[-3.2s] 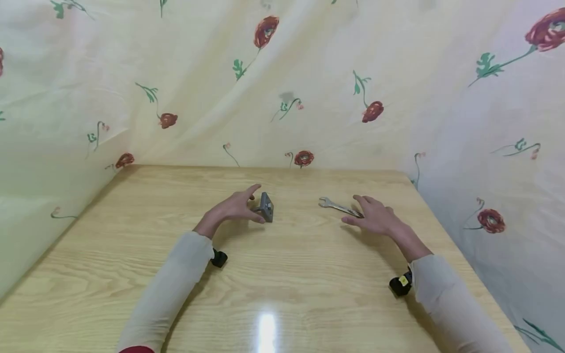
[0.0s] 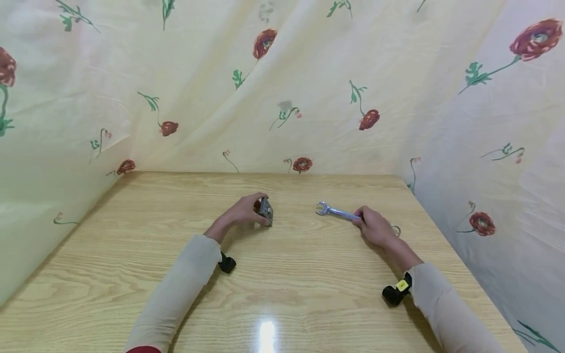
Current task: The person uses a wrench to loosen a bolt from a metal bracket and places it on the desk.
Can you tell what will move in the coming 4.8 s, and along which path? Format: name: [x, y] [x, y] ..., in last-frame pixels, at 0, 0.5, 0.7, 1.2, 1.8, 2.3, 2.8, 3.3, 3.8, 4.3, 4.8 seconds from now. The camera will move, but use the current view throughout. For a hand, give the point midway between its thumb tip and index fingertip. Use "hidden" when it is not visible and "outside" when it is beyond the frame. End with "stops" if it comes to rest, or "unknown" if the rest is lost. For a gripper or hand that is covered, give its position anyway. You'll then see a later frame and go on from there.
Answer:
grey metal bracket: [266, 211] [264, 212] [264, 212] [266, 211] [265, 197] [268, 194] [270, 192] [272, 196] [276, 206] [287, 235] [287, 256]
silver combination wrench: [357, 219] [355, 217] [351, 214] [338, 207] [320, 205] [314, 207] [310, 207] [308, 209] [314, 210] [322, 222] [320, 232]
silver hex bolt: [270, 211] [269, 212] [270, 212] [271, 210] [268, 195] [272, 192] [273, 190] [276, 193] [280, 203] [290, 232] [288, 253]
left hand: [278, 209] [277, 211] [278, 212] [279, 211] [276, 197] [279, 193] [281, 192] [283, 195] [288, 206] [297, 235] [294, 254]
right hand: [365, 218] [361, 215] [356, 212] [341, 208] [326, 207] [320, 208] [316, 210] [313, 211] [320, 213] [328, 224] [326, 235]

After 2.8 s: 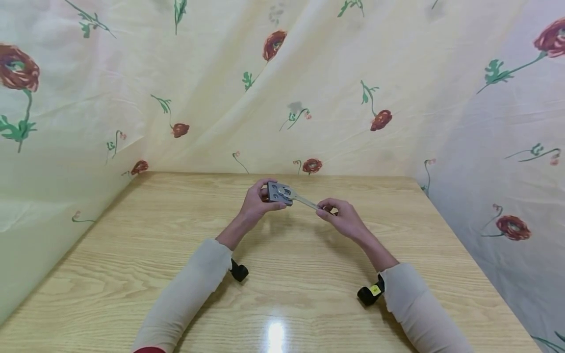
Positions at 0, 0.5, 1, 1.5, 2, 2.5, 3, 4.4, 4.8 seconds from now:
grey metal bracket: [279, 193] [281, 197] [285, 207] [297, 237] [296, 258] [288, 216] [283, 195] [290, 207] [294, 225]
silver combination wrench: [320, 209] [318, 210] [324, 212] [332, 224] [331, 234] [338, 209] [330, 205] [328, 211] [332, 219]
silver hex bolt: [282, 191] [285, 194] [290, 204] [299, 234] [298, 255] [290, 213] [285, 192] [292, 204] [297, 222]
left hand: [290, 193] [292, 196] [297, 207] [307, 237] [304, 256] [301, 218] [294, 196] [301, 209] [306, 227]
right hand: [326, 211] [323, 213] [330, 214] [338, 226] [337, 237] [345, 212] [336, 206] [335, 213] [338, 221]

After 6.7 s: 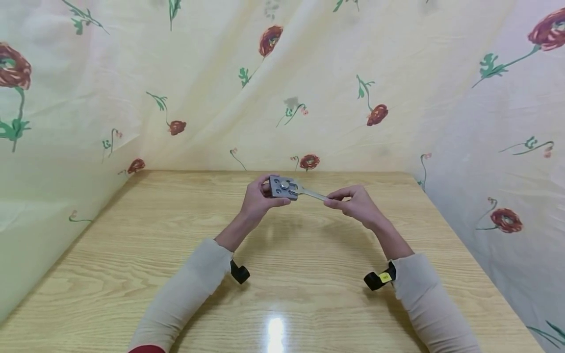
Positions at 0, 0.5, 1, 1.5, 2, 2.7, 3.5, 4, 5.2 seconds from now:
grey metal bracket: [282, 188] [286, 191] [290, 197] [297, 223] [296, 249] [286, 222] [275, 199] stops
silver combination wrench: [328, 200] [323, 202] [329, 204] [335, 214] [334, 226] [338, 205] [358, 202] [367, 208] [360, 213]
silver hex bolt: [285, 185] [289, 188] [294, 194] [299, 220] [298, 246] [287, 219] [277, 196] stops
left hand: [293, 188] [296, 192] [301, 199] [308, 225] [306, 249] [296, 223] [286, 200] stops
right hand: [335, 201] [330, 204] [334, 205] [340, 217] [337, 232] [343, 208] [365, 202] [371, 209] [365, 214]

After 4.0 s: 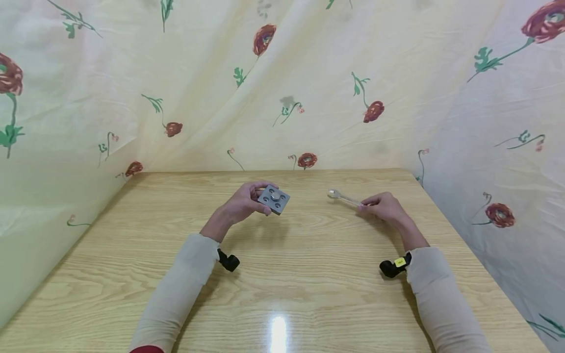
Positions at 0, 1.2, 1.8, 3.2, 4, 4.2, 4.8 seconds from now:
silver combination wrench: [364, 205] [357, 210] [356, 211] [358, 214] [365, 217] stops
silver hex bolt: [275, 196] [276, 197] [275, 197] [276, 198] [279, 200] [283, 202] [291, 201]
left hand: [286, 201] [284, 201] [285, 202] [285, 202] [286, 202] [290, 204] [299, 203]
right hand: [369, 206] [363, 211] [363, 210] [364, 214] [345, 197] [322, 201] [300, 205]

